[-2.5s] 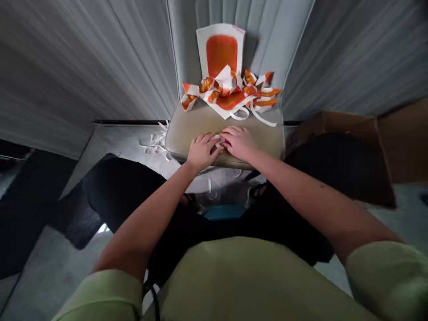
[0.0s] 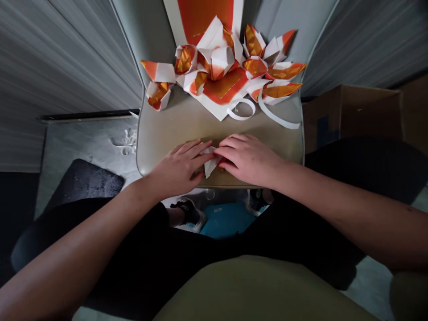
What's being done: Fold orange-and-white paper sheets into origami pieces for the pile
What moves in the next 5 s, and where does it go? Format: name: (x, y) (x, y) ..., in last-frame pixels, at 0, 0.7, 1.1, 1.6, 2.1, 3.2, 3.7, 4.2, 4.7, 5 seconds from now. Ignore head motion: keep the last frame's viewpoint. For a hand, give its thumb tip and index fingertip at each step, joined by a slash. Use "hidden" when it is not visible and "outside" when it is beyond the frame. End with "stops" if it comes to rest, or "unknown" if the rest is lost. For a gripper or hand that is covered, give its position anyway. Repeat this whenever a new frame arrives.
orange-and-white folded paper: (211, 162) (212, 161) (211, 160) (213, 161) (222, 162) (212, 130) (212, 132) (214, 133) (215, 128) (209, 127)
left hand: (202, 172)/(215, 155) (206, 171)/(215, 155) (205, 169)/(214, 155) (206, 164)/(213, 154) (216, 186)/(220, 159) (208, 135)/(207, 139) (202, 124)/(201, 131) (217, 144)/(214, 130) (213, 139)/(207, 124) (213, 141)/(205, 129)
right hand: (220, 162)/(214, 155) (221, 160)/(215, 155) (220, 160)/(215, 155) (222, 159)/(218, 157) (233, 162)/(219, 153) (214, 141)/(211, 140) (214, 137)/(214, 139) (215, 137)/(220, 125) (219, 134)/(217, 124) (215, 135)/(210, 131)

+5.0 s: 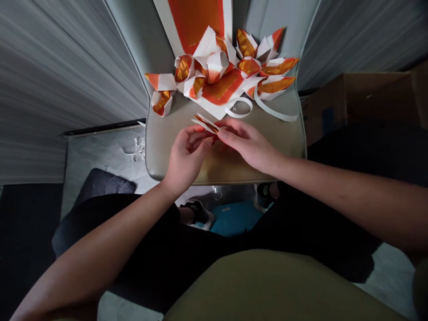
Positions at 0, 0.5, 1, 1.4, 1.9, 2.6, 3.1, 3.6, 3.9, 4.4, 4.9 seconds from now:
orange-and-white folded paper: (208, 127) (213, 132) (217, 131) (213, 135) (212, 135) (216, 133) (214, 135) (213, 135) (213, 137) (212, 134) (217, 137)
left hand: (213, 139)/(205, 129) (213, 139)/(207, 125) (222, 146)/(219, 144) (220, 140)/(214, 153) (214, 139)/(201, 140) (217, 151)/(217, 135) (212, 147)/(215, 139) (213, 148)/(215, 143) (214, 148)/(214, 145) (214, 146)/(214, 140) (221, 154)/(218, 143)
right hand: (213, 133)/(210, 130) (220, 129)/(213, 132) (224, 123)/(218, 129) (219, 132)/(213, 131) (217, 130)/(212, 133) (220, 125)/(216, 132) (217, 134)/(213, 139) (216, 132)/(213, 141) (216, 133)/(214, 142) (215, 137)/(212, 144) (216, 130)/(214, 141)

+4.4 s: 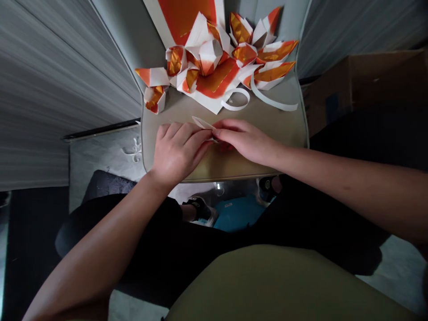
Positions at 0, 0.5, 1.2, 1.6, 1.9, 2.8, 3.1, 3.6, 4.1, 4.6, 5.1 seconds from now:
orange-and-white folded paper: (207, 128) (212, 132) (211, 129) (212, 127) (212, 127) (214, 129) (214, 132) (214, 136) (214, 133) (215, 135) (216, 136)
left hand: (210, 141)/(210, 135) (217, 149)/(215, 138) (206, 139)/(202, 139) (207, 140)/(207, 126) (205, 139)/(195, 132) (206, 139)/(204, 140) (212, 144)/(204, 144) (208, 146)/(203, 148) (210, 138)/(206, 137) (210, 140)/(208, 141) (211, 143)/(209, 142)
right hand: (210, 131)/(207, 139) (211, 124)/(210, 136) (205, 139)/(201, 136) (210, 139)/(204, 137) (210, 138)/(207, 138) (213, 139)/(214, 142) (213, 144)/(208, 144) (210, 148)/(205, 144) (212, 142)/(205, 140) stops

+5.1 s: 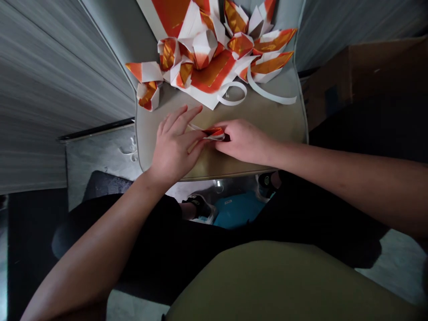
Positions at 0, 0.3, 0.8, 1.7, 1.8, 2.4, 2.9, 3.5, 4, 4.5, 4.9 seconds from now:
orange-and-white folded paper: (213, 133) (210, 126) (206, 120) (203, 123) (201, 121) (201, 117) (201, 114) (201, 116) (201, 117) (204, 111) (207, 114)
left hand: (208, 140)/(206, 139) (206, 135)/(198, 110) (202, 130)/(187, 118) (200, 119)/(189, 125) (198, 116)/(184, 124) (187, 107)/(185, 129) (201, 121)/(195, 136) (198, 122)/(192, 136) (201, 122)/(197, 136) (211, 102)/(217, 116) (213, 114)/(213, 128)
right hand: (210, 142)/(202, 140) (212, 132)/(202, 128) (209, 127)/(201, 124) (201, 124)/(203, 128) (200, 121)/(203, 127) (203, 118)/(210, 134) (202, 119)/(209, 130) (213, 95)/(206, 117) (209, 112)/(198, 119) (208, 126)/(198, 105) (211, 119)/(207, 112)

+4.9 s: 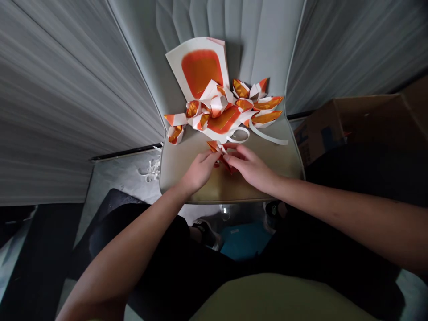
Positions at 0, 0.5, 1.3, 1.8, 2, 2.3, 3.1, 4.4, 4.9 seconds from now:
left hand: (224, 152)/(223, 161) (217, 154)/(218, 158) (218, 156)/(225, 158) (222, 157)/(230, 149) (222, 158)/(232, 148) (227, 160)/(232, 145) (222, 155)/(225, 143) (222, 156)/(224, 145) (223, 158)/(227, 147)
right hand: (222, 156)/(219, 149) (222, 158)/(219, 151) (223, 160)/(223, 165) (222, 163)/(223, 170) (223, 159)/(228, 168) (227, 157)/(227, 166) (231, 148)/(230, 133) (227, 157)/(222, 142) (230, 157)/(223, 144)

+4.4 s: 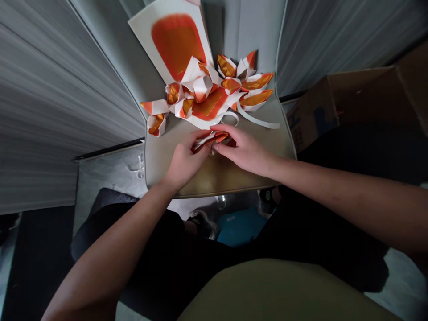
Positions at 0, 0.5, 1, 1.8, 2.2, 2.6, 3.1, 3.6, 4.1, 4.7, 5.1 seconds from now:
left hand: (209, 146)/(211, 133) (211, 148)/(213, 135) (208, 147)/(211, 135) (210, 142)/(213, 134) (204, 140)/(205, 126) (212, 150)/(215, 142) (209, 147)/(211, 141) (211, 149)/(210, 142) (212, 151)/(212, 147) (210, 153)/(212, 150) (210, 149)/(208, 137)
right hand: (213, 146)/(208, 129) (218, 146)/(209, 132) (216, 151)/(207, 120) (215, 145)/(211, 142) (216, 143)/(212, 140) (217, 142)/(215, 141) (217, 143)/(214, 139) (219, 142)/(214, 141) (218, 146)/(214, 146) (217, 151)/(215, 149) (217, 147)/(211, 140)

